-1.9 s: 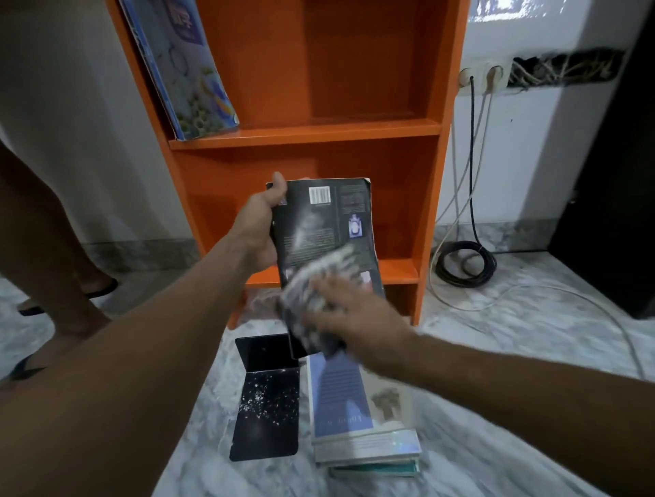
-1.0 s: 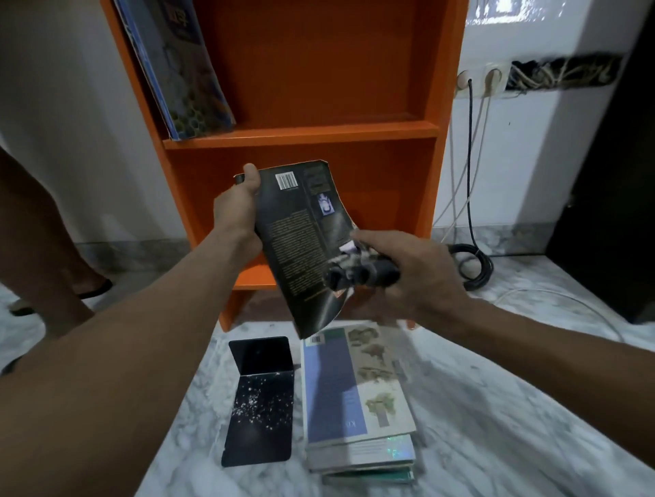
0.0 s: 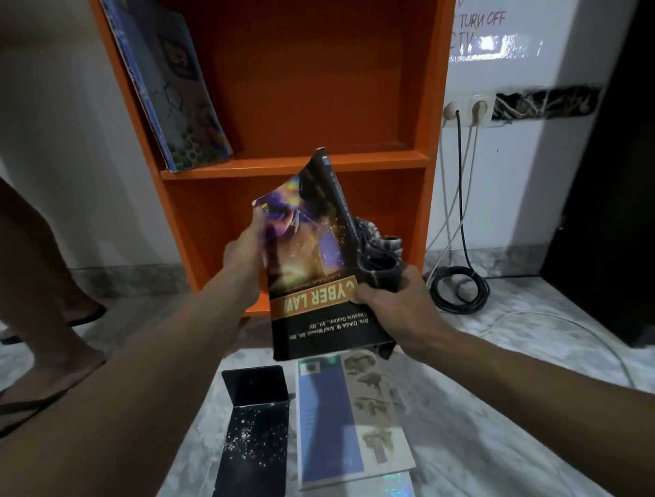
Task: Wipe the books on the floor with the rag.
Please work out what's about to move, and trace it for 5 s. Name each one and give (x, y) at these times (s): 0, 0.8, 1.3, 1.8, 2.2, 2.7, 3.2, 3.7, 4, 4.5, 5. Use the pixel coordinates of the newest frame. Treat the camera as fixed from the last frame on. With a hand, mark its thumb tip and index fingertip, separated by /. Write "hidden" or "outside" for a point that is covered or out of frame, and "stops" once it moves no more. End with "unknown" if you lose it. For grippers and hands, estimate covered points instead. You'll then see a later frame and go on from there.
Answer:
black Cyber Law book: (317, 261) (276, 276) (293, 269) (303, 266) (309, 277) (292, 259) (288, 241) (299, 240) (282, 241) (232, 145) (146, 84)
dark plaid rag: (377, 256) (383, 356) (353, 402) (308, 359) (311, 187) (352, 448) (354, 431) stops
left hand: (266, 204)/(286, 229) (245, 217)/(252, 218) (266, 213)/(276, 215) (271, 198)/(290, 209) (277, 205)/(305, 218) (243, 200)/(260, 208) (229, 202)/(248, 206) (270, 266)/(250, 222) (264, 261)/(268, 247) (221, 181)/(215, 164) (140, 137)/(135, 130)
right hand: (348, 288)/(353, 270) (394, 351)/(364, 329) (343, 388)/(320, 366) (313, 386)/(295, 375) (320, 213)/(310, 172) (340, 418)/(336, 416) (312, 317)/(309, 312) (316, 192)/(307, 190) (300, 189)/(290, 127) (284, 173)/(285, 163) (221, 115)/(208, 109)

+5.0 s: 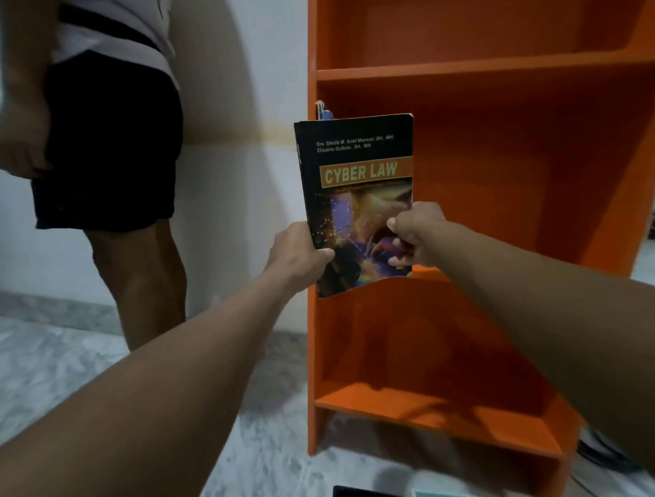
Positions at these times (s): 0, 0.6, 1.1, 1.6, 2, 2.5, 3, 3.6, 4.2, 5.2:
black Cyber Law book: (358, 203) (401, 197) (391, 194) (384, 197) (383, 201) (379, 218) stops
dark plaid rag: outside outside outside outside outside outside outside outside (557, 385) (545, 441)
blue and green kolam hias book: outside outside outside outside outside outside outside outside outside (477, 462)
left hand: (336, 244)/(330, 236) (363, 223)/(353, 219) (348, 225)/(329, 211) (343, 224)/(334, 230) (337, 246)/(333, 254) (404, 368)/(398, 370) outside outside (467, 421)/(471, 429) (448, 355)/(451, 374)
right hand: (402, 227)/(395, 223) (398, 216)/(396, 213) (373, 214)/(366, 212) (364, 226)/(357, 223) (367, 231)/(366, 231) (436, 351)/(436, 351) outside outside (564, 415)/(553, 367) (562, 449)/(535, 406)

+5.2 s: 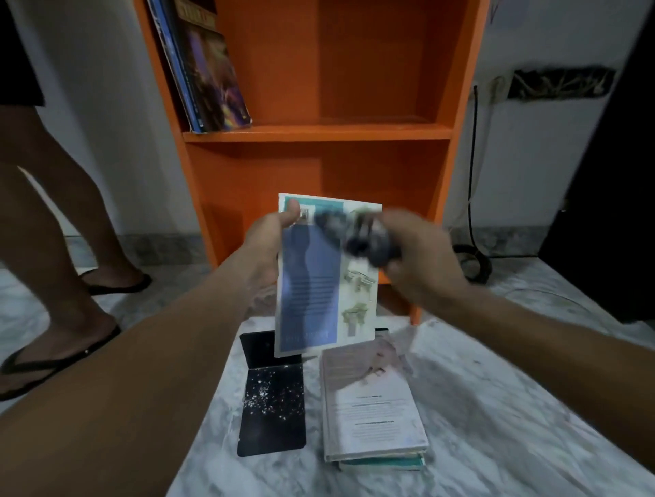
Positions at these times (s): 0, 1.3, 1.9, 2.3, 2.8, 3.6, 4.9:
dark plaid rag: (358, 236) (335, 247) (427, 223) (437, 132) (380, 189) (332, 252) (377, 420)
blue and green kolam hias book: (327, 275) (334, 196) (342, 223) (327, 235) (309, 231) (343, 210) (335, 228)
left hand: (303, 197)/(314, 217) (314, 152)/(329, 177) (300, 179)/(304, 199) (280, 187)/(294, 194) (263, 180)/(277, 185) (299, 184)/(316, 185) (271, 191)/(288, 205)
right hand: (379, 245)/(360, 217) (323, 285)/(326, 231) (381, 246)/(388, 241) (425, 162)/(419, 156) (386, 196)/(385, 160) (322, 283)/(309, 244) (380, 392)/(360, 357)

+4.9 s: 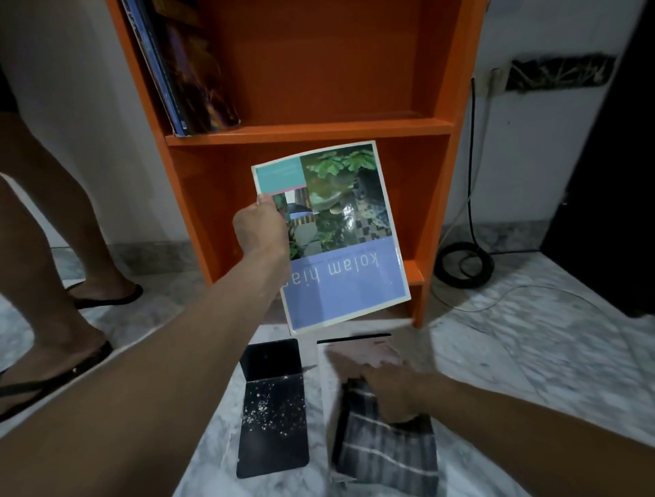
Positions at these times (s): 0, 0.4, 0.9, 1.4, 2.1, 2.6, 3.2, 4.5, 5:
dark plaid rag: (385, 439) (384, 420) stops
blue and green kolam hias book: (333, 236) (316, 226) (339, 242) (303, 198) (193, 25) (220, 17) (203, 43) (193, 51) (193, 51)
left hand: (262, 196)/(280, 211) (255, 229)/(262, 225) (306, 275)/(295, 232) (299, 232)/(274, 225) (190, 117)/(173, 131) (200, 98)/(187, 107) (194, 113)/(192, 122) (246, 164)/(239, 172) (334, 302)/(328, 307)
right hand: (386, 406)/(363, 368) (331, 289)/(328, 279) (370, 190)/(355, 188) (351, 239)/(364, 221) (273, 89)/(302, 82) (269, 73)/(269, 69) (227, 98)/(230, 92) (280, 135)/(277, 136) (376, 332)/(379, 319)

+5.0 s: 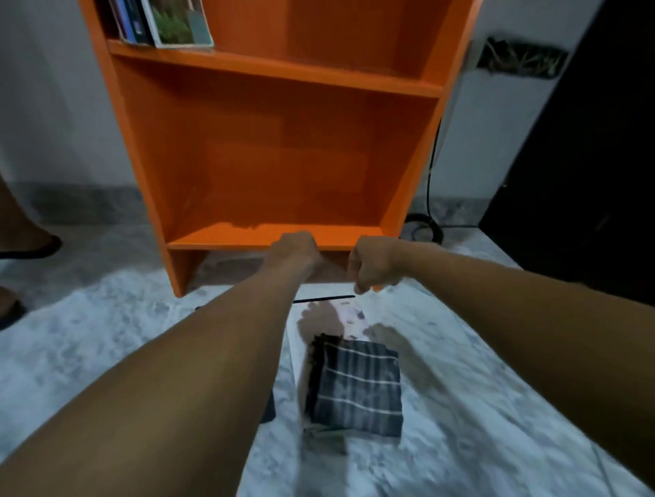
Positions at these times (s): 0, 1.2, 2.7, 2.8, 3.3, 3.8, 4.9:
dark plaid rag: (354, 385) (373, 346) (373, 370) (383, 303) (367, 353) (327, 318) (350, 238)
white book with veiled face cover: (330, 326) (346, 362) (310, 283) (309, 284) (326, 270) (325, 254) (308, 258)
left hand: (312, 262)/(306, 267) (321, 280)/(313, 301) (291, 180)/(294, 212) (284, 174)/(288, 208) (296, 155)/(297, 180) (290, 152)/(294, 181) (250, 138)/(262, 163)
right hand: (355, 293)/(355, 280) (359, 334)/(367, 316) (384, 367)/(350, 348) (393, 306)/(370, 285) (377, 349)/(348, 332) (333, 351)/(312, 326) (351, 246)/(324, 219)

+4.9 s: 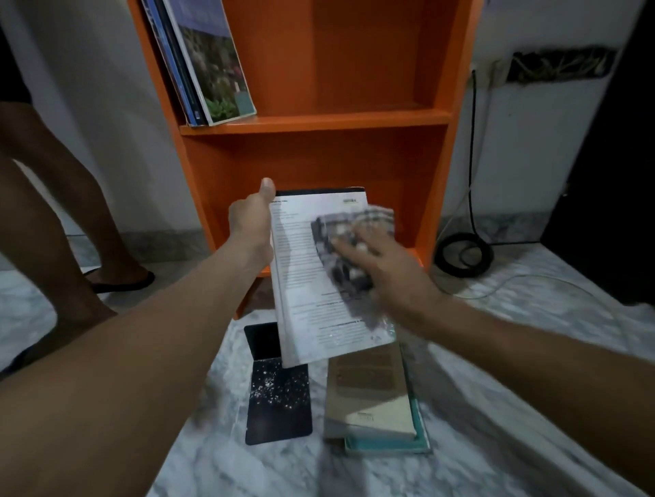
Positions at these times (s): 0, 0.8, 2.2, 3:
dark plaid rag: (351, 256) (352, 250) (432, 325) (415, 199)
white book with veiled face cover: (325, 277) (350, 205) (326, 238) (342, 254)
left hand: (272, 182)/(284, 200) (312, 166)/(304, 170) (259, 160)/(273, 188) (293, 171)/(298, 195)
right hand: (355, 264)/(333, 242) (338, 281)/(370, 230) (436, 327)/(426, 333) (422, 196)/(415, 191)

